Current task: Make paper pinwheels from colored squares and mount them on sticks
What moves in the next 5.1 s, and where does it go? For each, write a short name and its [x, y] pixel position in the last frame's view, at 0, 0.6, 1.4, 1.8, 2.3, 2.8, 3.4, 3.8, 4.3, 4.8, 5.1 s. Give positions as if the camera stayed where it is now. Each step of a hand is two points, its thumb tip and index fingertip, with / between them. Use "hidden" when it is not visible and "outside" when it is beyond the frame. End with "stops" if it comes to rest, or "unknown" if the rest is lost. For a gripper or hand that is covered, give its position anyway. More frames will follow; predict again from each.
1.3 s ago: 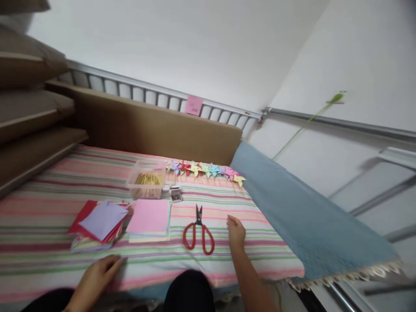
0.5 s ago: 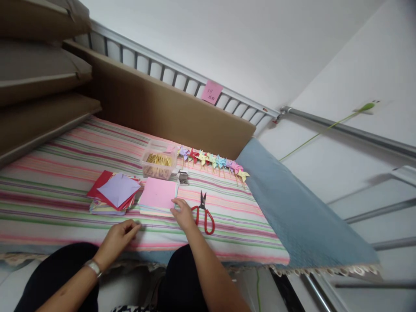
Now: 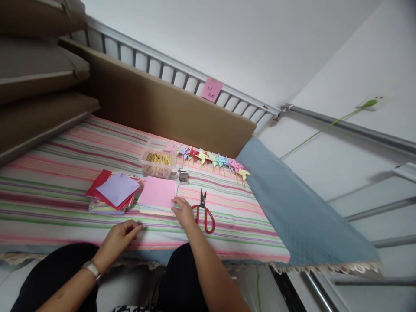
lavender paper square: [118, 189] [118, 189] [118, 189] [121, 189] [127, 191] [127, 191] [125, 178] [133, 196] [114, 224] [104, 239] [124, 240]
red-handled scissors: [203, 211] [203, 211] [203, 211] [203, 211] [203, 211] [203, 211] [203, 211] [203, 211] [201, 210] [198, 248] [193, 306]
left hand: [143, 226]/[136, 236] [144, 225]/[139, 234] [165, 214]/[165, 216] [110, 178]/[110, 176] [122, 186]/[124, 185] [121, 187]/[123, 186] [102, 175]/[102, 170] [122, 201]/[126, 199] [112, 229]/[111, 220] [98, 248]/[103, 234] [122, 250]/[124, 239]
right hand: [170, 204]/[171, 200] [177, 198]/[173, 200] [172, 197]/[169, 201] [161, 193]/[158, 191] [134, 188]/[135, 185] [136, 188]/[136, 186] [134, 175]/[135, 179] [143, 197]/[140, 200] [200, 213]/[203, 211] unknown

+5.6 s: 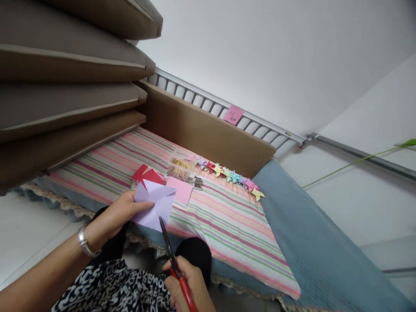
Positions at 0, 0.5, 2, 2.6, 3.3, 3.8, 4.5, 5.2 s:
lavender paper square: [155, 205] [158, 209] [156, 216] [175, 223] [160, 216] [160, 215] [161, 218] [160, 220]
red-handled scissors: [175, 264] [176, 269] [205, 262] [202, 230] [185, 265] [181, 278] stops
left hand: [158, 204]/[158, 202] [159, 209]/[160, 208] [159, 218]/[158, 215] [168, 215]/[171, 214] [164, 218]/[163, 218] [162, 218]/[161, 217] [163, 220]/[160, 224] [162, 222]/[161, 222]
right hand: [163, 276]/[162, 272] [162, 280]/[162, 272] [191, 260]/[191, 245] [190, 227]/[196, 215] [172, 266]/[173, 253] [169, 286]/[167, 283] [168, 287]/[166, 282] [167, 290]/[166, 282]

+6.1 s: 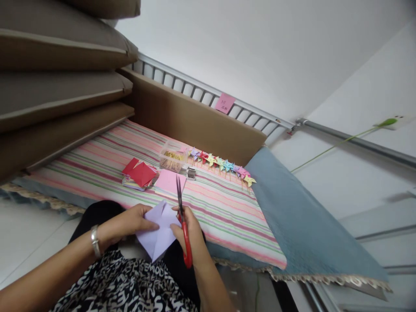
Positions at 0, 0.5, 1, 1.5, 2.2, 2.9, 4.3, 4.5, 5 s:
lavender paper square: [159, 230] [158, 210] [153, 210] [153, 212] [153, 212] [152, 213] [165, 214] [157, 211] [150, 208]
red-handled scissors: [183, 222] [185, 224] [179, 263] [178, 263] [178, 263] [178, 263] [187, 219] [180, 224] [180, 260]
left hand: [160, 226]/[164, 223] [162, 211]/[162, 208] [153, 211]/[153, 210] [152, 215]/[154, 214] [153, 215]/[156, 211] [152, 216]/[156, 211] [165, 215]/[168, 211] [162, 211]/[163, 205] [154, 210]/[154, 205]
right hand: [174, 227]/[173, 210] [174, 223]/[179, 209] [168, 272]/[165, 261] [166, 275]/[164, 263] [166, 275]/[165, 263] [165, 273]/[164, 266] [175, 217]/[181, 204] [170, 224]/[176, 208] [169, 268]/[167, 257]

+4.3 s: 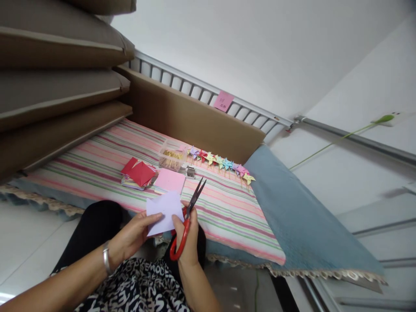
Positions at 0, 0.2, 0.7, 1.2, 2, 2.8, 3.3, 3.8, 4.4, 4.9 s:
lavender paper square: [164, 213] [157, 211] [150, 207] [151, 210] [151, 210] [152, 211] [149, 220] [159, 221] [149, 207] [149, 211]
red-handled scissors: [187, 218] [180, 223] [181, 259] [179, 259] [177, 256] [177, 259] [200, 244] [186, 216] [182, 243] [176, 264]
left hand: [165, 214]/[168, 210] [161, 211]/[163, 204] [153, 210]/[154, 204] [153, 214]/[156, 205] [154, 213]/[155, 209] [154, 215]/[155, 211] [149, 224]/[154, 217] [155, 207]/[159, 208] [152, 206]/[152, 205] [152, 212]/[154, 210]
right hand: [175, 216]/[181, 203] [170, 223]/[176, 207] [169, 267]/[167, 257] [168, 267]/[167, 263] [166, 266]/[164, 259] [166, 266]/[164, 259] [192, 251]/[189, 232] [174, 219]/[177, 205] [168, 243]/[169, 227] [166, 273]/[162, 269]

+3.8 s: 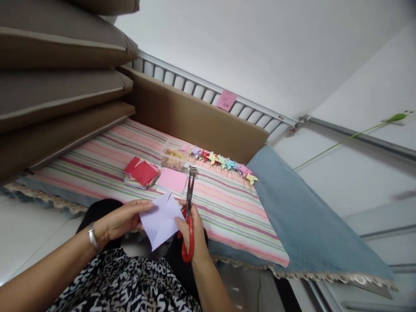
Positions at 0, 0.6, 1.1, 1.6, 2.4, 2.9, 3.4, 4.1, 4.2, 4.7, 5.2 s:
lavender paper square: [162, 220] [151, 206] [152, 211] [154, 212] [154, 214] [153, 213] [146, 213] [164, 224] [168, 218] [155, 209] [157, 212]
red-handled scissors: [188, 216] [184, 243] [178, 264] [179, 262] [180, 263] [179, 263] [195, 271] [191, 221] [193, 219] [187, 239] [182, 267]
left hand: [157, 207]/[161, 208] [155, 206]/[155, 204] [155, 211]/[157, 209] [159, 214]/[158, 212] [158, 215]/[159, 212] [156, 211]/[157, 211] [149, 210]/[149, 210] [160, 212]/[161, 215] [159, 209]/[162, 210] [158, 209]/[158, 206] [158, 212]/[157, 212]
right hand: [177, 219]/[179, 204] [171, 242]/[171, 226] [168, 273]/[165, 268] [167, 272]/[165, 264] [169, 263]/[169, 253] [165, 267]/[166, 265] [196, 277]/[182, 253] [180, 221]/[182, 206] [181, 218]/[186, 204] [173, 238]/[175, 227] [168, 270]/[168, 266]

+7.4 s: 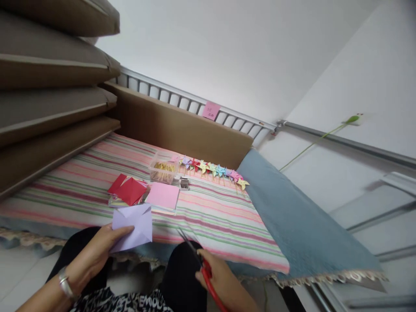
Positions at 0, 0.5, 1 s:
lavender paper square: [133, 227] [126, 222] [146, 223]
red-handled scissors: [202, 264] [177, 203] [170, 195]
left hand: [137, 227]/[138, 226] [128, 223]/[130, 220] [147, 222]/[151, 219]
right hand: [199, 275]/[192, 259] [176, 207]/[174, 199] [161, 215]/[154, 215]

